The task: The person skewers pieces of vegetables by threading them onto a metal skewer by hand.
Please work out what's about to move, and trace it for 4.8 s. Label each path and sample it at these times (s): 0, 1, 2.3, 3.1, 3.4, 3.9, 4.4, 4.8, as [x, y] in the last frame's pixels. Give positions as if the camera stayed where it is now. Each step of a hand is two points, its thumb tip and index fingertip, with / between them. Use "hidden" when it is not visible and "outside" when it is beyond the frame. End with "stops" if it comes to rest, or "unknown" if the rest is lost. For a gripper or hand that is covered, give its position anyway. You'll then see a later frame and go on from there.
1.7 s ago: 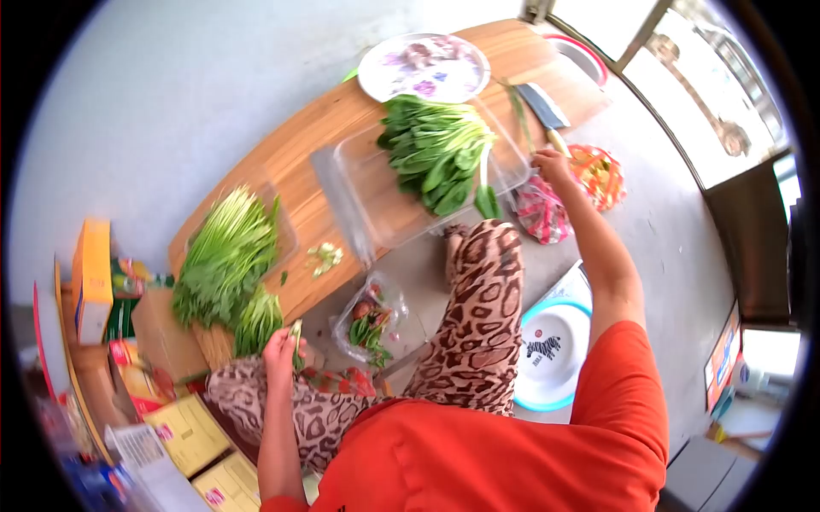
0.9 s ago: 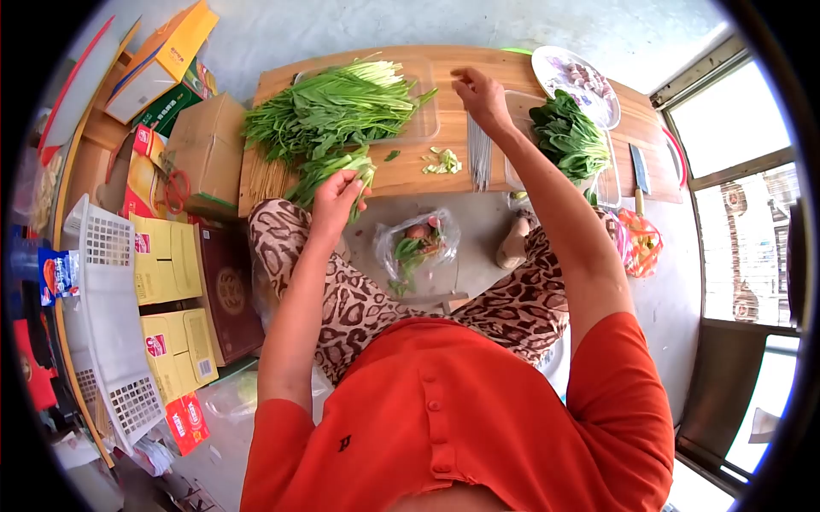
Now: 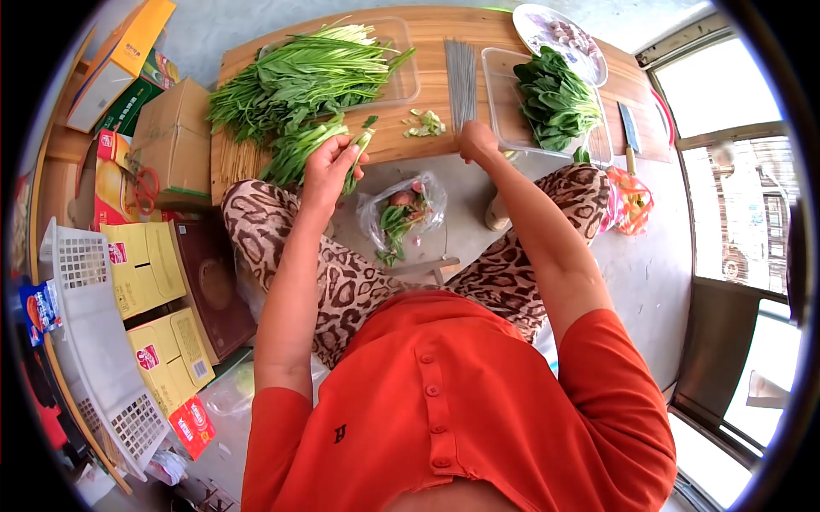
thin metal skewer: [464, 102] [445, 160] [443, 170] [444, 174] [444, 183] [444, 197] stops
small bok choy head: [357, 154] [362, 153] [380, 153] [390, 154] [386, 149] [391, 147] [392, 147] [395, 141]
left hand: [357, 147]/[363, 143] [361, 133]/[373, 136] [386, 145]/[397, 141] [389, 134]/[402, 130] [383, 130]/[398, 128] [393, 138]/[392, 131] stops
right hand: [461, 139]/[464, 142] [451, 165]/[447, 176] [430, 158]/[424, 151] [435, 140]/[417, 136] [428, 158]/[410, 155] [420, 167]/[402, 164] stops

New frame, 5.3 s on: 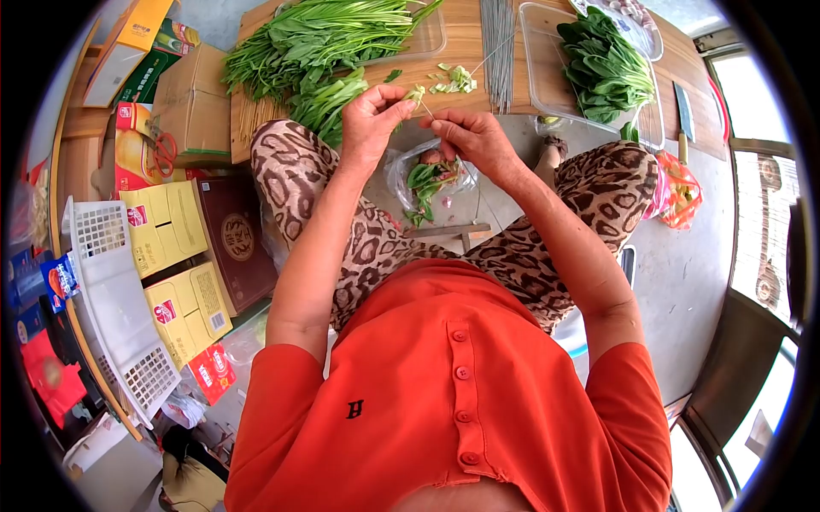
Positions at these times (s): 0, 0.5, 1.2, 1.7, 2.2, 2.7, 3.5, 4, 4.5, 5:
thin metal skewer: [464, 161] [459, 166] [417, 185] [423, 132] [450, 133] [459, 183] [455, 212] stops
small bok choy head: [411, 99] [387, 97] [365, 125] [406, 129] [396, 109] [459, 208] [371, 108] [371, 112] [369, 114] [370, 123]
left hand: [410, 104]/[409, 95] [387, 89]/[383, 82] [365, 97]/[375, 93] [409, 125]/[412, 116] [401, 113]/[398, 102] [451, 210]/[458, 201] [367, 99]/[364, 94] [367, 104]/[368, 100] [357, 103]/[364, 94] [361, 108]/[368, 100]
right hand: [435, 123]/[422, 127] [432, 129]/[420, 134] [443, 213]/[422, 204] [421, 99]/[411, 99] [452, 90]/[442, 113] [445, 109]/[430, 122] [423, 154]/[407, 155] unknown

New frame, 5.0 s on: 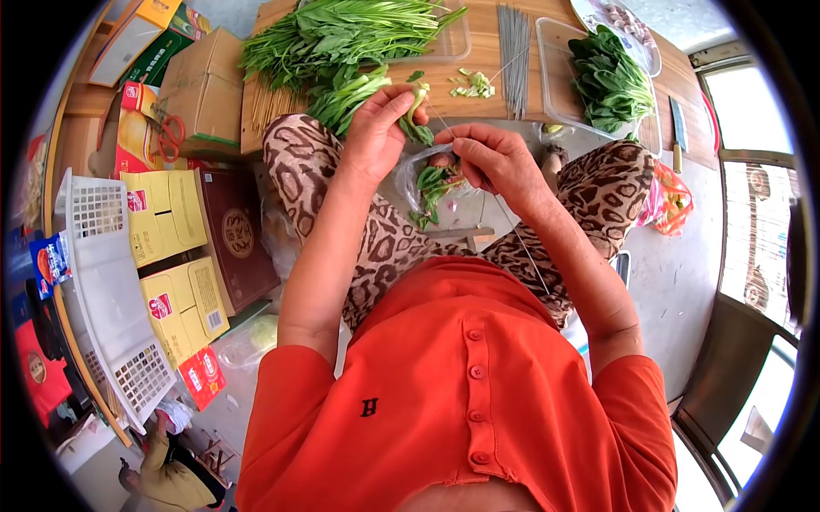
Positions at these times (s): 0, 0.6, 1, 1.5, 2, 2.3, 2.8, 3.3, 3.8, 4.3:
thin metal skewer: [495, 196] [492, 191] [504, 181] [501, 175] [500, 176] [500, 179] [498, 165] [491, 148] [492, 142] [488, 137]
small bok choy head: [414, 113] [430, 129] [473, 126] [473, 127] [471, 129] [471, 130] [471, 106] [465, 87] [475, 98] [465, 87]
bunch of leafy bok choy stalks: hidden hidden hidden [356, 91] [350, 89] [347, 66] [394, 112] [430, 137] [411, 134] [417, 129]
left hand: [407, 96]/[413, 90] [427, 111]/[431, 105] [382, 75]/[385, 70] [377, 85]/[375, 71] [365, 83]/[360, 74] [355, 60]/[348, 51] [396, 79]/[406, 76] [441, 108]/[451, 108] [425, 96]/[425, 92] [437, 105]/[435, 98]
right hand: [459, 140]/[441, 141] [454, 132]/[438, 137] [480, 132]/[473, 136] [482, 137]/[474, 140] [481, 139]/[474, 141] [481, 139]/[473, 141] [483, 117]/[474, 119] [465, 98]/[464, 103] [480, 99]/[477, 104] [469, 103]/[462, 103]

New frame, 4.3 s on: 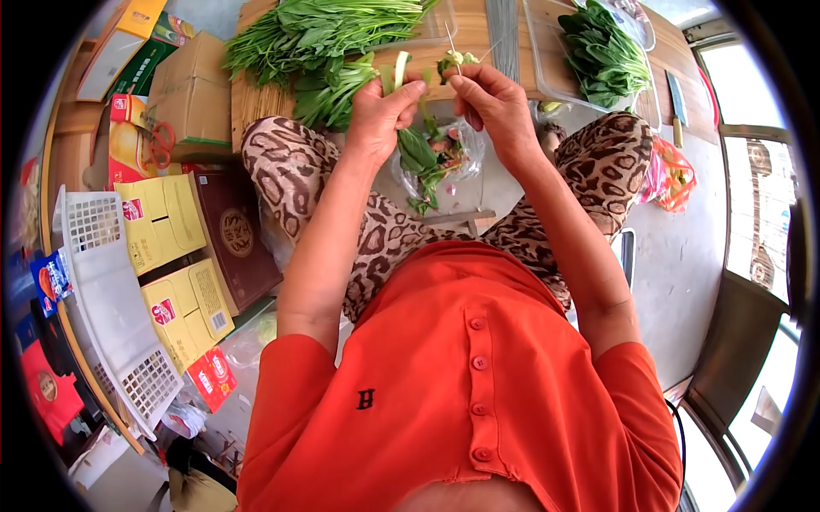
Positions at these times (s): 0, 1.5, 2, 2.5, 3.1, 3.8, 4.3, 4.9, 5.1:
thin metal skewer: [478, 115] [473, 163] [473, 164] [475, 166] [486, 154] [478, 167] [478, 168] [485, 161] [488, 163]
small bok choy head: [450, 65] [429, 109] [429, 110] [428, 109] [440, 97] [432, 109] [432, 111] [441, 93] [448, 95]
bunch of leafy bok choy stalks: [404, 113] [380, 99] [380, 100] [380, 95] [399, 116] [390, 106] [389, 99] [409, 119] [406, 117]
left hand: [422, 86]/[421, 80] [401, 77]/[395, 74] [402, 79]/[397, 75] [400, 78]/[396, 74] [410, 78]/[416, 78] [406, 77]/[408, 82] [407, 80]/[406, 77] [405, 83]/[418, 71] [396, 83]/[410, 71]
right hand: [455, 81]/[448, 82] [443, 119]/[431, 124] [443, 118]/[430, 123] [442, 118]/[429, 123] [454, 103]/[441, 111] [446, 121]/[435, 130] [448, 120]/[434, 129] [453, 103]/[439, 113] [459, 106]/[444, 114]

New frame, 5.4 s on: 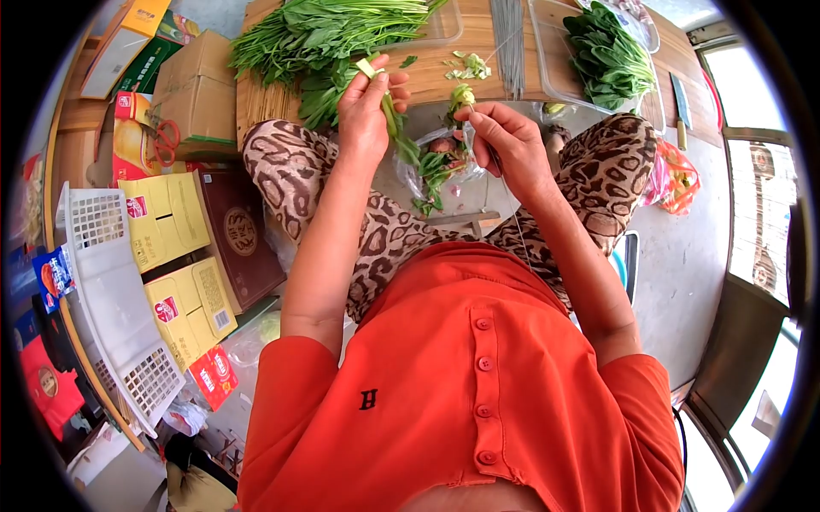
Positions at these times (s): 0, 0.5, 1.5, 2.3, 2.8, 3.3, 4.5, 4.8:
small bok choy head: [463, 104] [441, 107] [439, 111] [441, 98] [456, 104] [436, 113] stops
bunch of leafy bok choy stalks: [391, 113] [405, 100] [406, 99] [425, 100] [389, 80] [401, 112] [403, 113] [416, 122]
left hand: [384, 74]/[391, 62] [413, 78]/[427, 77] [413, 82]/[419, 77] [425, 90]/[427, 79] [395, 77]/[391, 66] [399, 80]/[406, 70] [403, 86]/[415, 79] [414, 96]/[425, 90]
right hand: [476, 114]/[458, 120] [456, 121]/[444, 129] [451, 125]/[441, 134] [452, 110]/[439, 118] [469, 115]/[452, 122] [450, 126]/[438, 133] stops

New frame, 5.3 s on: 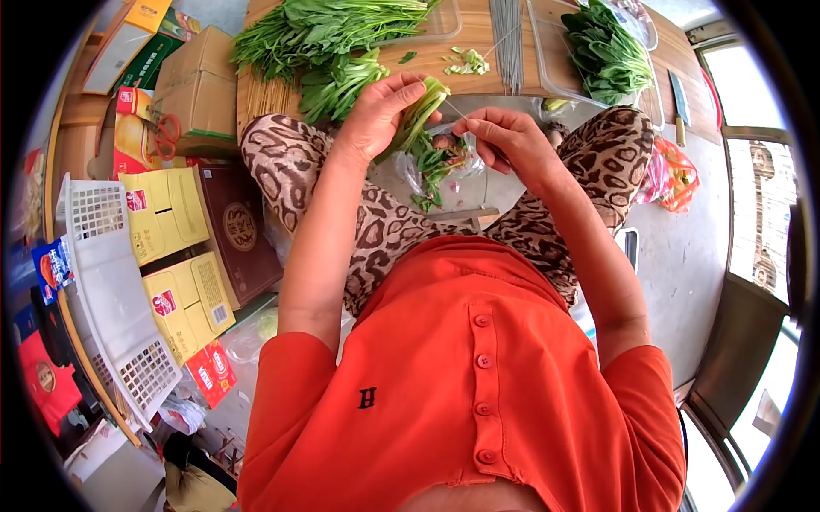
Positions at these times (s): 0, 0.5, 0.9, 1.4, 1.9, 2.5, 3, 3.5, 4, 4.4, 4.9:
thin metal skewer: [493, 151] [505, 158] [510, 159] [509, 156] [505, 157] [497, 150] [491, 150] [490, 149] [492, 148] [500, 152] [506, 153]
small bok choy head: [425, 110] [448, 127] [479, 113] [479, 114] [474, 114] [467, 107] [461, 108] [461, 107] [461, 105] [460, 91] [470, 98]
bunch of leafy bok choy stalks: [413, 118] [435, 131] [474, 110] [475, 112] [468, 113] [461, 104] [454, 105] [454, 104] [454, 102] [454, 93] [464, 98]
bunch of leafy bok choy stalks: hidden hidden [345, 90] [348, 78] [326, 56] [408, 86] [410, 87] [410, 81] [409, 77] [428, 84] [408, 83]
left hand: [421, 87]/[431, 81] [449, 108]/[457, 104] [386, 79]/[376, 64] [361, 73]/[358, 64] [319, 28]/[322, 34] [408, 63]/[408, 58] [413, 63]/[414, 60] [416, 60]/[413, 57] [418, 60]/[414, 56] [438, 75]/[438, 68] [401, 57]/[412, 53]
right hand: [473, 122]/[460, 131] [470, 122]/[461, 135] [490, 120]/[479, 129] [492, 118]/[481, 127] [488, 120]/[478, 129] [481, 114]/[469, 122] [474, 114]/[463, 124] [474, 113]/[460, 121] [473, 113]/[459, 121] [472, 98]/[460, 108] [481, 102]/[469, 111]

